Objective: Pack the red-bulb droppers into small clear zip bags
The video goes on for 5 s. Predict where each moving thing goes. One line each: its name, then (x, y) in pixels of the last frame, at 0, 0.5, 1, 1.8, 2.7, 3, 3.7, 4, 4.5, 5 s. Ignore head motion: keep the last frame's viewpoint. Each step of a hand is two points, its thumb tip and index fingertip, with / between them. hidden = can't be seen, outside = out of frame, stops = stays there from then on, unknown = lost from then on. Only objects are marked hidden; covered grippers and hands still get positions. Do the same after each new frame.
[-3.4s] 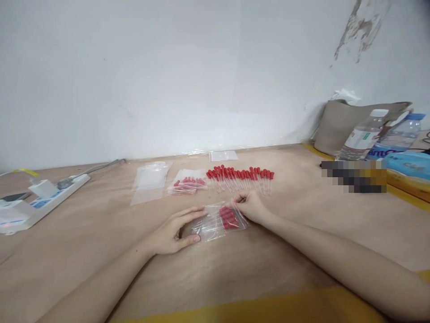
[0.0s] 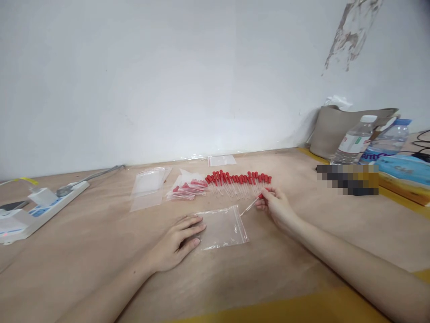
red-bulb dropper: (253, 204) (228, 217) (220, 229) (222, 226) (219, 230) stops
red-bulb dropper: hidden hidden hidden hidden hidden (233, 177) (253, 199) (249, 211) (240, 214) (221, 229)
left hand: (198, 240)/(208, 226) (200, 240)/(208, 221) (201, 241)/(209, 220) (201, 244)/(209, 223) (197, 239)/(195, 239) (197, 239)/(207, 231) (198, 238)/(208, 230) (198, 238)/(208, 230) (199, 242)/(206, 219) unknown
right hand: (261, 189)/(265, 190) (241, 221)/(243, 215) (235, 228)/(236, 226) (237, 215)/(238, 220) (229, 182)/(229, 181) (227, 177)/(229, 177) (251, 198)/(260, 190) (247, 207)/(253, 198) (248, 215)/(247, 206) (238, 225)/(235, 225)

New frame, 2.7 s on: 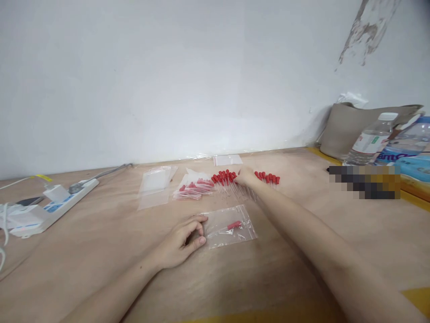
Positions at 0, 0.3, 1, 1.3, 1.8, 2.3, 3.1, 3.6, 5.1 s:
red-bulb dropper: hidden (239, 177) (261, 200) (257, 212) (247, 215) (228, 229) (228, 227) (228, 227) hidden
red-bulb dropper: hidden hidden hidden hidden hidden hidden (227, 176) (266, 197) (229, 226)
left hand: (204, 239)/(203, 239) (204, 239)/(214, 232) (205, 238)/(215, 231) (205, 239)/(215, 230) (206, 242)/(213, 219) unknown
right hand: (236, 182)/(236, 180) (233, 177)/(235, 177) (259, 199)/(268, 191) (256, 209)/(261, 199) (256, 217)/(255, 207) (246, 226)/(242, 226) (225, 170)/(226, 170) (272, 180)/(277, 181) (245, 214)/(243, 214)

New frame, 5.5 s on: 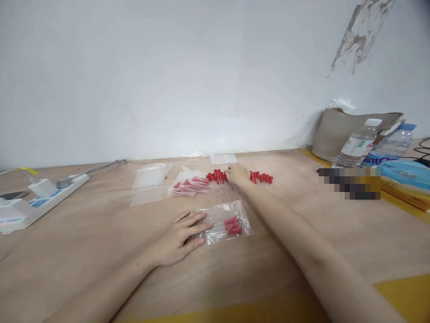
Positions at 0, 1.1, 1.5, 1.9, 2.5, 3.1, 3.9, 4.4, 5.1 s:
red-bulb dropper: hidden (246, 200) (228, 213) (221, 217) (220, 218) (220, 218) (220, 218) hidden hidden
red-bulb dropper: hidden hidden hidden hidden hidden (247, 183) (235, 208) (221, 214) (215, 215)
right hand: (227, 171)/(228, 173) (255, 191)/(258, 191) (240, 211)/(240, 208) (239, 208)/(236, 209) (233, 185)/(231, 182) (246, 180)/(249, 169) (240, 206)/(245, 204) (234, 206)/(233, 207) (236, 203)/(235, 201)

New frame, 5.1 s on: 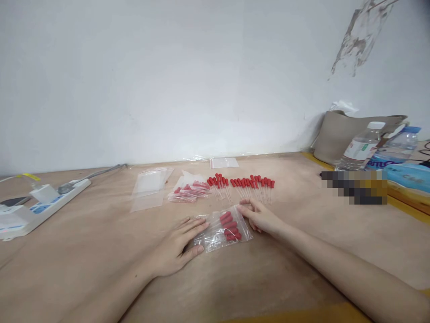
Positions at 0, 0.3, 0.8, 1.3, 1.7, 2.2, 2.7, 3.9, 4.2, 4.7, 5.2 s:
clear zip bag: (189, 186) (189, 186) (187, 184) (171, 187) stops
clear zip bag: (224, 229) (229, 223) (243, 188) (200, 186) stops
clear zip bag: (150, 181) (150, 181) (150, 181) (150, 181) (152, 179) (174, 194) (219, 225) (232, 234) (232, 233) (235, 235) (233, 236)
red-bulb dropper: hidden hidden hidden hidden hidden hidden (240, 180) (240, 233) (235, 229) (234, 243) (234, 245)
left hand: (202, 246)/(211, 224) (198, 242)/(208, 222) (206, 191)/(204, 182) (190, 191)/(190, 181) (156, 185)/(154, 181) unknown
right hand: (237, 209)/(236, 207) (239, 211)/(235, 212) (259, 187)/(255, 182) (213, 183)/(214, 179) (207, 200)/(211, 204) (229, 193)/(227, 190) (239, 182)/(243, 170) (249, 231)/(253, 225) (244, 224)/(250, 224) (251, 239)/(246, 237) (255, 248)/(253, 240)

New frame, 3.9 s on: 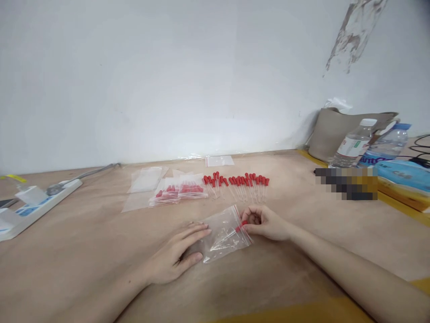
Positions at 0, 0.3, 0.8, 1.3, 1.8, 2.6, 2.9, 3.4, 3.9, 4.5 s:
red-bulb dropper: (232, 232) (228, 228) (226, 243) (226, 245) (225, 246) (219, 245) stops
red-bulb dropper: hidden hidden hidden hidden hidden hidden (225, 182) (259, 201) (234, 221) (219, 237)
left hand: (200, 253)/(212, 231) (200, 254)/(216, 241) (201, 254)/(214, 238) (203, 263)/(214, 238) (202, 263)/(215, 244) (197, 254)/(209, 240) (199, 254)/(210, 240) (198, 255)/(210, 238) (199, 255)/(210, 230) (199, 255)/(210, 232)
right hand: (242, 230)/(246, 224) (237, 223)/(243, 223) (244, 238)/(239, 236) (248, 246)/(247, 239) (245, 246)/(240, 239) (231, 187)/(230, 183) (229, 186)/(228, 180) (257, 197)/(263, 189) (245, 219)/(245, 216) (240, 235)/(234, 230)

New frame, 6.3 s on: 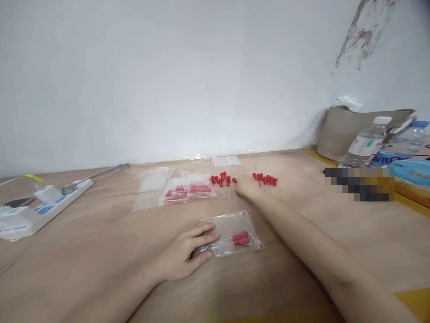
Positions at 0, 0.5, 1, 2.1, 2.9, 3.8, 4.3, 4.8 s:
red-bulb dropper: hidden (265, 204) (241, 223) (229, 235) (229, 235) hidden hidden hidden
red-bulb dropper: hidden hidden hidden hidden (265, 208) (227, 231) stops
left hand: (210, 254)/(221, 236) (210, 252)/(220, 235) (209, 254)/(219, 227) (211, 255)/(221, 233) (212, 256)/(222, 235) (212, 255)/(221, 231) stops
right hand: (234, 185)/(236, 187) (261, 198)/(268, 183) (252, 220)/(250, 215) (244, 186)/(245, 187) (262, 202)/(271, 192) (251, 222)/(246, 223) (244, 187)/(242, 184) (265, 181)/(267, 185)

